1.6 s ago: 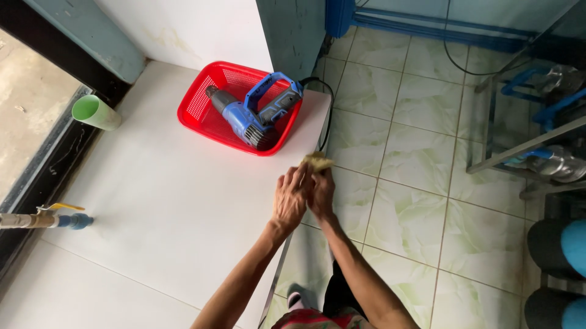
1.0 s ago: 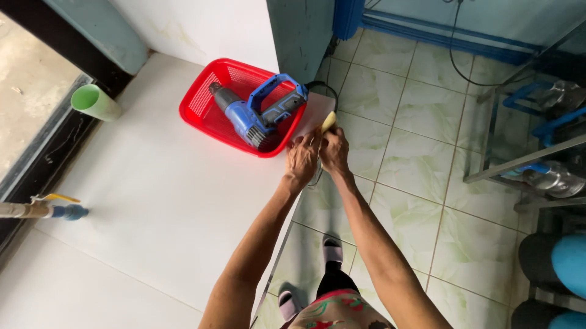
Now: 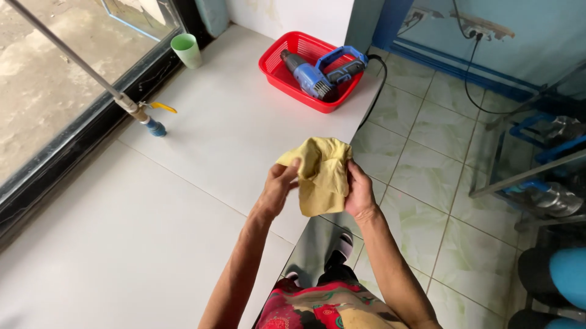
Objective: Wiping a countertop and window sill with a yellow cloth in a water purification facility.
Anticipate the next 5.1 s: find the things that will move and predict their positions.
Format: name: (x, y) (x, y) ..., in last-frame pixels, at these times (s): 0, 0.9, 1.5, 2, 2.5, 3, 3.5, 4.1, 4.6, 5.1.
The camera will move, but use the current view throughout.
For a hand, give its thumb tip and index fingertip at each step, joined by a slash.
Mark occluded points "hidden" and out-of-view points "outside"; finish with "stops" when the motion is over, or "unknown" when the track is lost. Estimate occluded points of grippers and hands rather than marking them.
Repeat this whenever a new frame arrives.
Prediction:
yellow cloth: (320, 174) (301, 156) (306, 135) (318, 163) (353, 109) (361, 102) (321, 144) (272, 145) (244, 105) (229, 165)
left hand: (293, 158)/(309, 160) (305, 160)/(300, 142) (313, 147)/(308, 129) (325, 182)/(322, 160) (355, 121)/(351, 103) (361, 113)/(362, 94) (330, 162)/(323, 142) (288, 163)/(274, 144) (257, 115)/(243, 100) (249, 179)/(228, 165)
right hand: (352, 160)/(334, 154) (312, 156)/(304, 143) (319, 139)/(311, 128) (331, 172)/(327, 162) (360, 118)/(356, 109) (367, 111)/(365, 97) (330, 151)/(327, 144) (284, 150)/(277, 142) (253, 102)/(246, 97) (241, 165)/(231, 163)

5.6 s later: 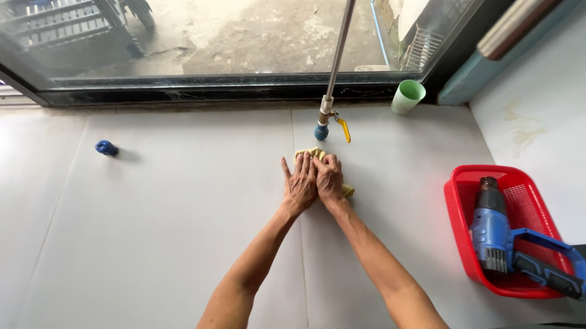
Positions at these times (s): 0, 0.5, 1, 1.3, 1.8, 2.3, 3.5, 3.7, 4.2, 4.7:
yellow cloth: (317, 162) (318, 167) (314, 275) (331, 270) (362, 192) (372, 161) (311, 292) (248, 288) (248, 284) outside
light green plastic cup: (407, 96) (407, 96) (407, 96) (407, 96) (407, 96) (407, 96) (324, 201) (323, 201) (347, 127) (413, 150)
left hand: (315, 179)/(311, 156) (320, 187)/(318, 162) (311, 291)/(313, 261) (333, 284)/(332, 256) (360, 212)/(358, 189) (358, 167)/(353, 145) (287, 289)/(292, 260) (228, 281)/(227, 262) (224, 282)/(227, 258) (353, 234)/(298, 179)
right hand: (317, 164)/(314, 158) (323, 174)/(321, 167) (323, 283)/(317, 269) (340, 280)/(336, 266) (367, 202)/(364, 192) (381, 125)/(391, 108) (326, 222)/(340, 192) (317, 219)/(346, 187) (322, 161)/(356, 106) (378, 204)/(444, 109)

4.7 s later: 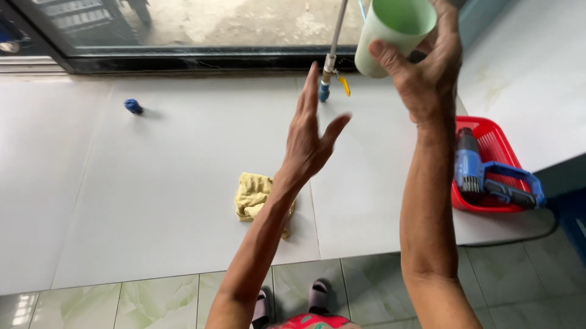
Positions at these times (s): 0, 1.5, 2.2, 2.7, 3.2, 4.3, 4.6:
yellow cloth: (257, 198) (247, 179) (234, 99) (250, 55) (288, 60) (167, 47) (130, 51)
light green plastic cup: (394, 33) (340, 156) stops
left hand: (348, 115)/(311, 66) (253, 203)/(253, 190) (249, 122)/(250, 120) (254, 82)/(254, 79) (299, 83)/(300, 84) (194, 79)/(196, 76) (159, 76)/(162, 66)
right hand: (369, 44)/outside (262, 206)/(254, 190) (255, 127)/(251, 115) (259, 84)/(255, 74) (301, 83)/(298, 78) (195, 74)/(196, 72) (164, 75)/(168, 70)

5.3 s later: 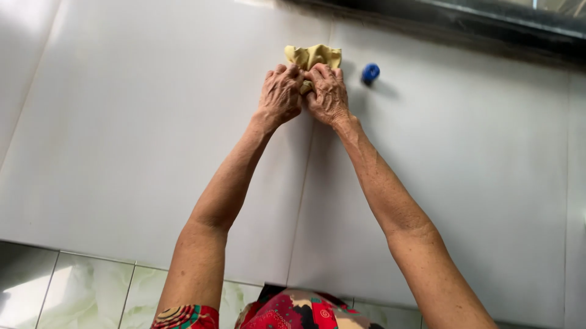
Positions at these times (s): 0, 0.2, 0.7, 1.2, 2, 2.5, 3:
yellow cloth: (312, 62) (323, 117) (310, 229) (361, 226) (408, 253) (475, 244) (405, 252)
left hand: (295, 93)/(302, 78) (308, 153)/(315, 131) (293, 258)/(305, 239) (324, 237)/(343, 231) (396, 257)/(410, 253) (469, 250)/(486, 244) (394, 247)/(402, 242)
right hand: (314, 94)/(306, 76) (323, 145)/(316, 130) (308, 260)/(305, 240) (334, 244)/(354, 237) (372, 239)/(391, 248) (443, 230)/(459, 247) (375, 234)/(388, 231)

